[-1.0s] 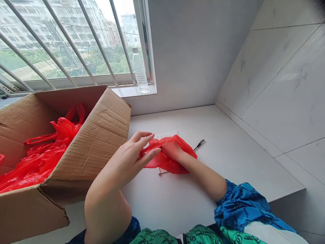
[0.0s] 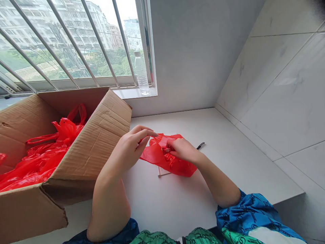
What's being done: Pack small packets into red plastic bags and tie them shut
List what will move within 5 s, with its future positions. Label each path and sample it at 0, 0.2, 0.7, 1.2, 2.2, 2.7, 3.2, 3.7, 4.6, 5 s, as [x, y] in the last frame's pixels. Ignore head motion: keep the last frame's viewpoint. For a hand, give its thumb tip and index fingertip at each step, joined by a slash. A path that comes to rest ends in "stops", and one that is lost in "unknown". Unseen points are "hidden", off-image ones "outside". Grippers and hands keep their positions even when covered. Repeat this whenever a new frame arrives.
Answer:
red plastic bag: [170, 157] [171, 158] [174, 160] [174, 161] [171, 157] [165, 151] [172, 148] [171, 163] [170, 163] [169, 166]
small dark printed packet: [167, 150] [172, 142] [170, 141] [172, 140] [169, 145] hidden hidden hidden hidden hidden
left hand: [150, 137]/[157, 137] [152, 138]/[158, 140] [164, 142]/[163, 146] [166, 139]/[162, 145] [152, 132]/[154, 129] [151, 138]/[153, 126] [136, 139]/[129, 142] [159, 134]/[158, 113] [170, 136]/[172, 130] [171, 135]/[180, 143]
right hand: [171, 152]/[169, 153] [177, 147]/[173, 143] [175, 145]/[171, 142] [176, 133]/[177, 138] [176, 142]/[171, 142] [181, 177]/[174, 171] [211, 128]/[216, 135] [189, 141]/[183, 115] [175, 142]/[171, 133] [177, 146]/[189, 148]

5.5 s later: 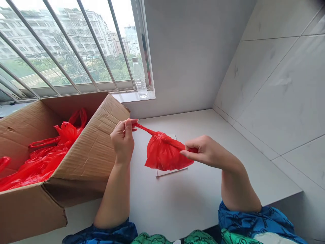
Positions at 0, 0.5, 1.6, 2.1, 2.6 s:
red plastic bag: [166, 152] [168, 151] [166, 156] [166, 157] [173, 166]
left hand: [131, 121]/[138, 121] [154, 133]/[147, 123] [164, 157]/[163, 149] [164, 157]/[164, 149] [175, 169]/[172, 158]
right hand: [184, 153]/[201, 157] [186, 146]/[185, 136] [163, 160]/[163, 147] [165, 159]/[163, 147] [179, 149]/[170, 153]

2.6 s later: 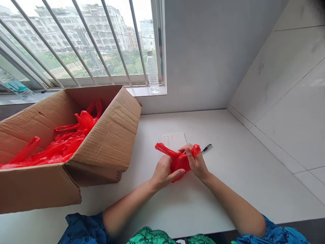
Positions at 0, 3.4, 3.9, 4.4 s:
left hand: [181, 166]/[179, 155] [68, 224]/[64, 216] [68, 224]/[64, 231] [53, 243]/outside
right hand: [186, 147]/[177, 149] [224, 179]/[225, 169] unknown

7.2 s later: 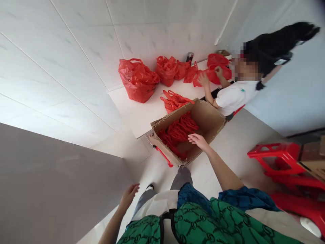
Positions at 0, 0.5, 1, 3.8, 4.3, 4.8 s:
bunch of filled red plastic bags: [178, 132] [181, 126] [181, 125] [197, 130] [190, 182] outside

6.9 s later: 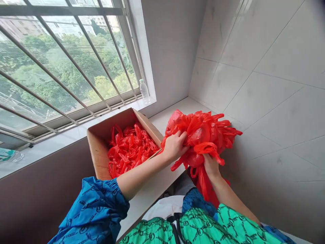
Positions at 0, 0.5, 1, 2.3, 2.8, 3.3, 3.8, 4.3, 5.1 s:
bunch of filled red plastic bags: [199, 139] [180, 105] [181, 103] [186, 103] stops
red plastic bag: hidden hidden hidden hidden hidden hidden hidden [177, 111] [180, 126]
left hand: [186, 144]/[186, 140] [177, 105]/[177, 104] [177, 103]/[169, 102] unknown
right hand: [200, 148]/[201, 144] [184, 103]/[183, 103] [186, 98]/[190, 97] unknown

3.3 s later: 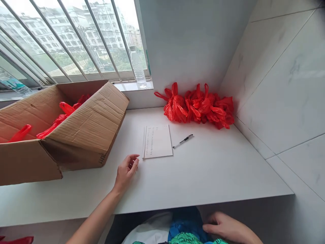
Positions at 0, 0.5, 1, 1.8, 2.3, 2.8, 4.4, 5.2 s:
red plastic bag: hidden hidden [166, 109] [150, 134] [150, 134] [143, 130] [154, 134] [155, 131]
left hand: [139, 160]/[139, 157] [139, 152]/[140, 148] [143, 141]/[145, 138] [134, 124]/[136, 121] [139, 118]/[145, 117] [121, 117]/[124, 112] [152, 129]/[154, 133] [150, 127]/[153, 122]
right hand: [203, 231]/[204, 239] [185, 171]/[178, 169] [167, 109]/[168, 106] [159, 127]/[157, 125] [155, 126]/[155, 125] [155, 125]/[153, 124] unknown

